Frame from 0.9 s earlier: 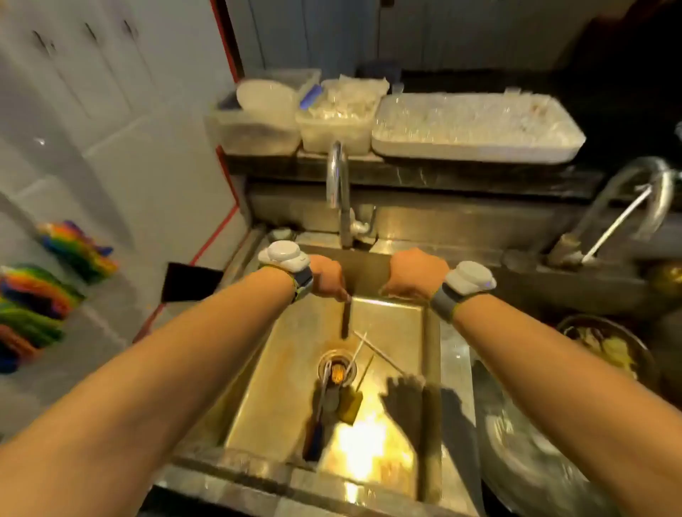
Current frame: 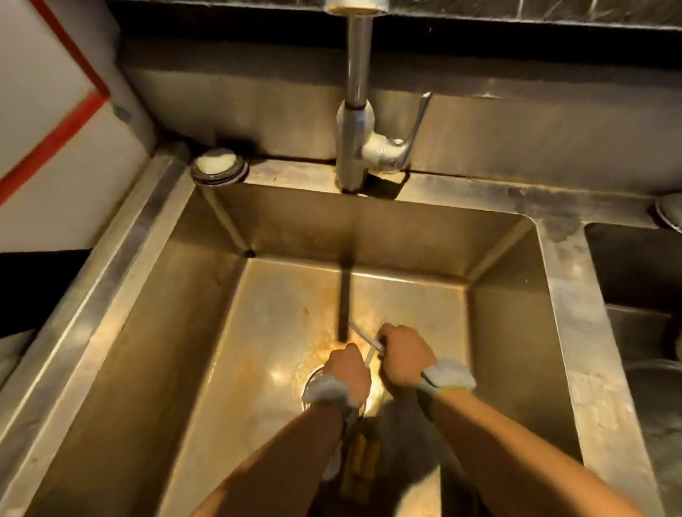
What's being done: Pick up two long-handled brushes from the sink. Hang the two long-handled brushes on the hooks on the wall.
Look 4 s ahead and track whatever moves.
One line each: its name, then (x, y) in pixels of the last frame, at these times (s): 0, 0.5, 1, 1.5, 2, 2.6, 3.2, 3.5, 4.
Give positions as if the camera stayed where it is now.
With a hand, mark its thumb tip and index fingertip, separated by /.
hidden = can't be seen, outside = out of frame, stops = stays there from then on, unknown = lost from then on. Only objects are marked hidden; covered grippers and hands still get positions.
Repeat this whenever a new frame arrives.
white long-handled brush with petal head: (357, 384) (367, 367) (332, 383) outside hidden hidden hidden outside outside
white long-handled brush with oval head: (392, 355) (393, 352) (385, 322) (0, 120) hidden hidden hidden hidden hidden
left hand: (367, 367)/(358, 363) (365, 372)/(363, 359) (319, 334)/(329, 317) outside unknown
right hand: (385, 352)/(382, 345) (389, 354)/(386, 349) (383, 316)/(370, 297) outside unknown

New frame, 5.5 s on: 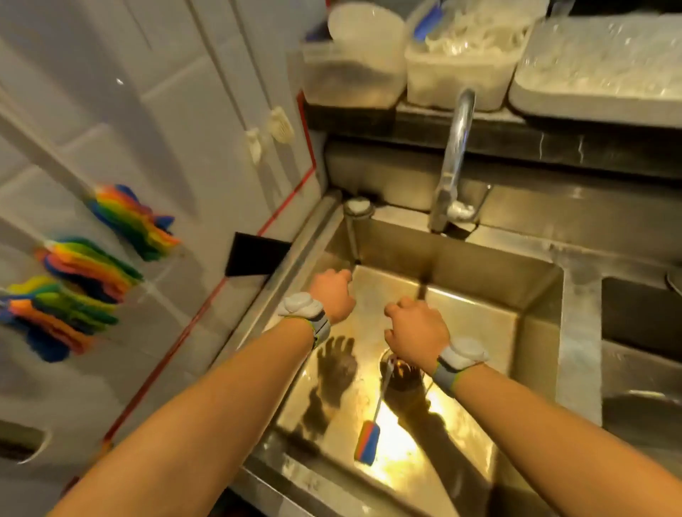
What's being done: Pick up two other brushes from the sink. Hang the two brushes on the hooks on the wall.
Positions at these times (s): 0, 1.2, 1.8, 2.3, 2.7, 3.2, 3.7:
rainbow sponge brush with white handle: (377, 414) (380, 379) (335, 280) (154, 84) outside outside outside
yellow sponge brush with green handle: (428, 388) (438, 383) (392, 266) (279, 78) outside outside (89, 5)
left hand: (350, 295)/(347, 281) (378, 380)/(379, 382) (333, 265)/(336, 270) (214, 101)/(221, 109) (82, 50)/(92, 68) (94, 72)/(95, 87) (90, 80)/(88, 75)
right hand: (386, 327)/(388, 313) (442, 360)/(440, 362) (392, 241)/(388, 239) (277, 60)/(270, 57) outside outside outside

